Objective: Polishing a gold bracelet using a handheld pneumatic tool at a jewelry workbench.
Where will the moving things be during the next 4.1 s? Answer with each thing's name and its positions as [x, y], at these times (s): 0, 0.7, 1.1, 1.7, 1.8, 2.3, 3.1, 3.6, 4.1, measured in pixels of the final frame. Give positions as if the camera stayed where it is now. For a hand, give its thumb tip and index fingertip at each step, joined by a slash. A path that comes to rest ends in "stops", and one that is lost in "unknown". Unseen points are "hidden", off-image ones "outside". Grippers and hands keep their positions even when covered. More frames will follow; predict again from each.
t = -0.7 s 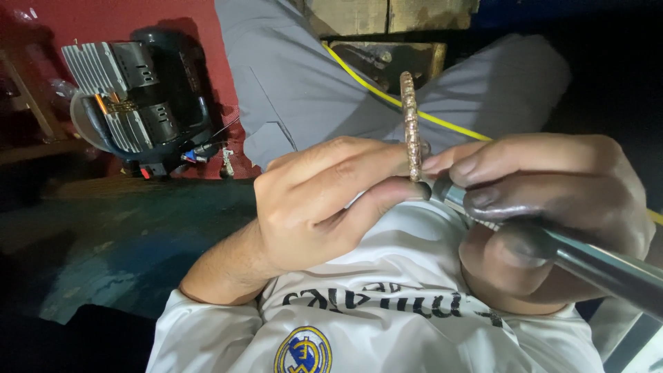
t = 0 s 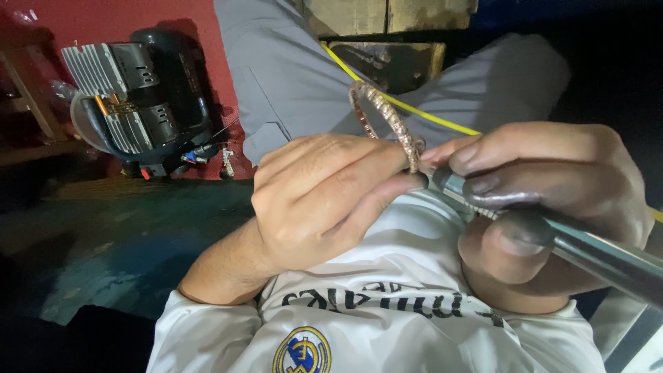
gold bracelet: [387, 122] [386, 127] [397, 127] [411, 128] [410, 128] [374, 131] [384, 127] [428, 122] [421, 124]
left hand: [416, 178]/[404, 155] [417, 179]/[406, 155] [418, 182]/[407, 158] [416, 184]/[411, 161] [418, 183]/[412, 161] [417, 178]/[402, 156] [416, 182]/[403, 157] [422, 184]/[418, 149] [422, 183]/[411, 156]
right hand: [522, 235]/[483, 186] [520, 230]/[482, 182] [523, 234]/[486, 185] [524, 235]/[488, 185] [525, 236]/[486, 185] [522, 230]/[481, 181] [520, 231]/[481, 184] [557, 239]/[512, 184] [535, 246]/[492, 197]

